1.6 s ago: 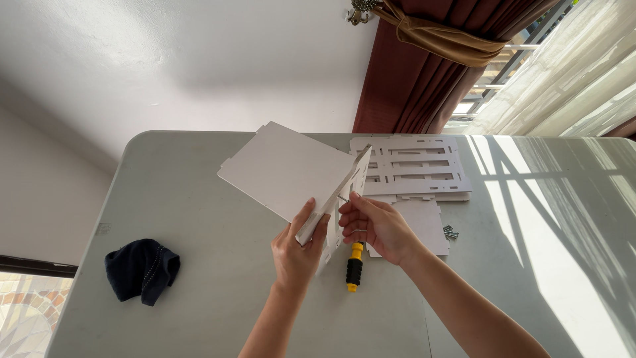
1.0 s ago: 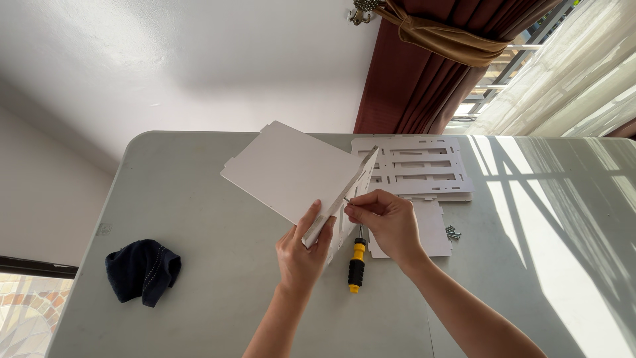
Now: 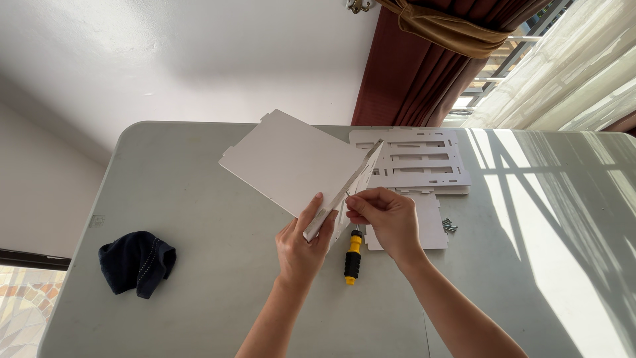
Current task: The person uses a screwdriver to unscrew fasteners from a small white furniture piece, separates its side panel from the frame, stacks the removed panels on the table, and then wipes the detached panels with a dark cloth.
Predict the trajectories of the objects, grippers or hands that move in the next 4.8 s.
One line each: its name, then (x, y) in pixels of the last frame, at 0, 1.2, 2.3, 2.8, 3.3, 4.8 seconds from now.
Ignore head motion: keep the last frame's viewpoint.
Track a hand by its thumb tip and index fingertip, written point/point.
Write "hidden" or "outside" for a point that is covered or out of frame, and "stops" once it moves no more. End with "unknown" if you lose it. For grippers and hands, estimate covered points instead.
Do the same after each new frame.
white solid tabbed panel: (291, 164) (291, 164) (292, 164) (296, 162) (301, 164) (304, 166)
white slotted side panel: (349, 196) (349, 196) (349, 199) (353, 201) (359, 200) (364, 202)
small metal screw: (349, 195) (353, 194) (388, 212) (416, 232) (449, 224) hidden
right hand: (354, 199)/(352, 200) (358, 201)/(355, 195) (389, 219)/(387, 206) (418, 236)/(417, 233) (449, 226)/(451, 226) (402, 213)/(399, 202)

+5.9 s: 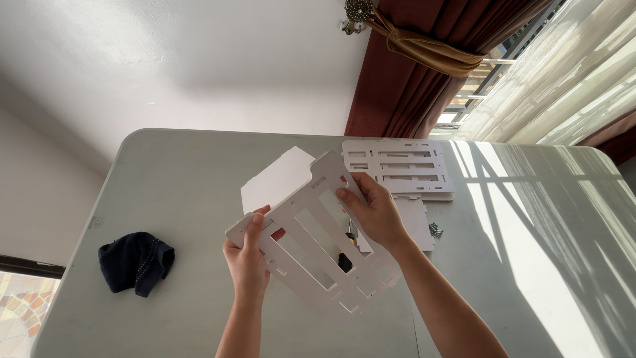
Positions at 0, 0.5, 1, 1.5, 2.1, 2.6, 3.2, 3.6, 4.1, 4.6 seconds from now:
white solid tabbed panel: (281, 189) (287, 189) (294, 194) (212, 194) (222, 195) (244, 186) (258, 183) (277, 187) (338, 204) (415, 223)
white slotted side panel: (318, 237) (324, 238) (331, 237) (337, 225) (345, 191) (387, 154) (398, 153) stops
left hand: (256, 214)/(269, 211) (237, 220)/(272, 218) (271, 231)/(283, 222) (243, 228)/(248, 219) (251, 231)/(256, 223) (266, 216)/(271, 210) (277, 213)/(281, 209) (294, 217)/(298, 213) (367, 251)/(362, 236) (379, 259)/(376, 241)
right hand: (340, 190)/(337, 182) (346, 199)/(345, 181) (362, 209)/(360, 188) (365, 218)/(363, 203) (357, 211)/(352, 205) (379, 172)/(375, 165) (373, 176)/(368, 168) (360, 196)/(363, 184) (375, 229)/(366, 225) (459, 242)/(460, 232)

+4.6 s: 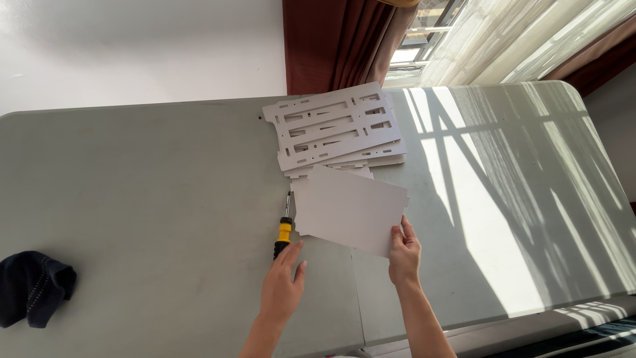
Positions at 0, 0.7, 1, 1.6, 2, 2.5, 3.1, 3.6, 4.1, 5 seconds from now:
white solid tabbed panel: (350, 211) (339, 201) (337, 198) (338, 202) (338, 202) (338, 202) (338, 202) (331, 202) (321, 209) (316, 213)
white solid tabbed panel: (353, 172) hidden hidden hidden hidden hidden hidden hidden (314, 178) hidden
yellow and black screwdriver: (284, 234) (276, 228) (269, 237) (341, 232) (401, 201) (408, 197) (411, 203) stops
left hand: (304, 263)/(300, 241) (284, 247)/(282, 236) (280, 251)/(277, 241) (349, 257)/(329, 229) (342, 255)/(332, 233) (295, 252)/(291, 233) (286, 240)/(291, 233) (289, 228)/(289, 220) (281, 235)/(276, 225) (285, 250)/(274, 231)
right hand: (396, 228)/(400, 215) (379, 204)/(382, 190) (372, 198)/(379, 182) (351, 244)/(347, 224) (397, 205)/(406, 191) (406, 202)/(413, 187) (382, 213)/(386, 199) (372, 217)/(377, 208) (361, 222)/(367, 212) (350, 239)/(360, 218)

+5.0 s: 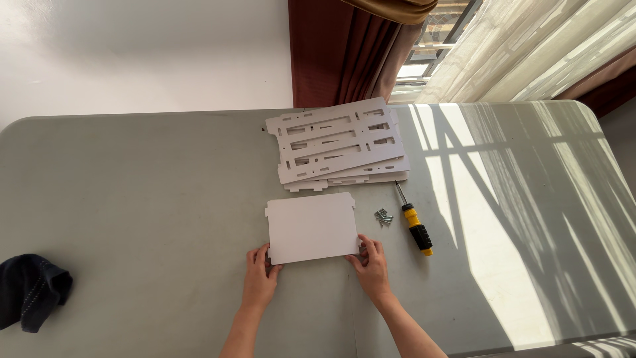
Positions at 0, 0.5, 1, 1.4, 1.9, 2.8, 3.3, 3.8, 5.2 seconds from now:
dark navy cloth: (32, 291) (32, 291) (32, 291) (32, 291) (32, 291) (128, 255) (191, 264) (254, 289) (327, 231)
left hand: (280, 265)/(270, 245) (285, 262)/(270, 241) (266, 273)/(256, 257) (207, 290)/(207, 278) (91, 302)/(91, 288) (10, 313)/(15, 292) (97, 321)/(63, 270) (125, 301)/(168, 286) (219, 264)/(229, 251)
right hand: (347, 256)/(357, 235) (350, 253)/(360, 234) (347, 265)/(354, 241) (291, 278)/(288, 266) (202, 285)/(197, 276) (96, 324)/(104, 274) (169, 312)/(169, 294) (303, 245)/(287, 235) (428, 220)/(420, 215)

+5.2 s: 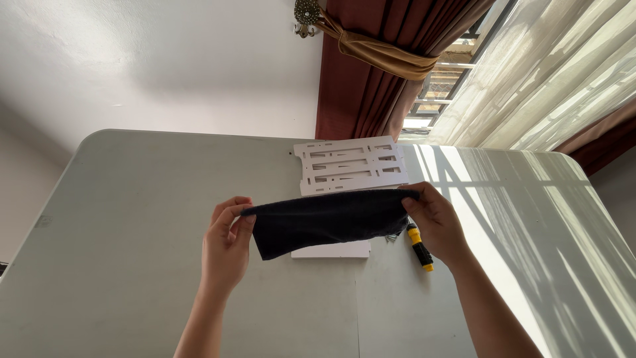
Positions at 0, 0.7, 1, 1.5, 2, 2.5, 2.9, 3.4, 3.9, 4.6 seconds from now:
white solid tabbed panel: (333, 249) (333, 249) (333, 249) (333, 249) (333, 249) (333, 249) (333, 249) (332, 222) (335, 224) (314, 228)
dark navy cloth: (330, 221) (349, 236) (327, 270) (325, 259) (346, 269) (336, 257) (359, 226) (358, 223) (365, 228) (359, 219)
left hand: (251, 210)/(258, 204) (278, 236)/(285, 236) (296, 242)/(335, 255) (307, 271)/(310, 226) (330, 284)/(341, 234) (280, 234)/(295, 230) (274, 233)/(282, 232) (303, 226)/(298, 219) (306, 222)/(296, 221) (283, 237)/(292, 234)
right hand: (404, 200)/(399, 197) (384, 195)/(367, 197) (311, 280)/(314, 281) (317, 305)/(313, 292) (341, 230)/(334, 224) (351, 234)/(354, 228) (374, 223)/(367, 227) (362, 230)/(367, 218) (366, 236)/(371, 224) (369, 221)/(378, 203)

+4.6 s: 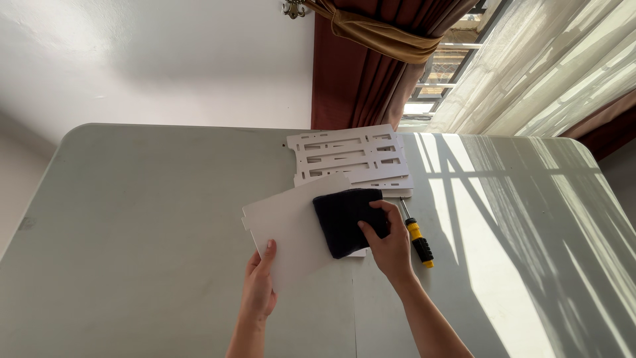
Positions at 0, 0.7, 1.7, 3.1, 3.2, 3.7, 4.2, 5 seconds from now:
white solid tabbed panel: hidden (187, 262) (44, 206) (6, 249) outside (38, 287) (26, 251) (9, 223)
dark navy cloth: (350, 221) (312, 231) (284, 184) (226, 195) (226, 200) (243, 206) (211, 220) (224, 218)
left hand: (270, 241)/(280, 236) (266, 239)/(282, 231) (245, 233)/(266, 226) (249, 241)/(256, 237) (245, 242)/(252, 232) (252, 246)/(251, 255) (251, 243)/(257, 243) (247, 241)/(253, 238)
right hand: (360, 223)/(370, 204) (309, 250)/(310, 242) (282, 194)/(280, 170) (225, 214)/(213, 182) (226, 221)/(208, 189) (226, 210)/(237, 200) (199, 243)/(198, 218) (222, 242)/(210, 221)

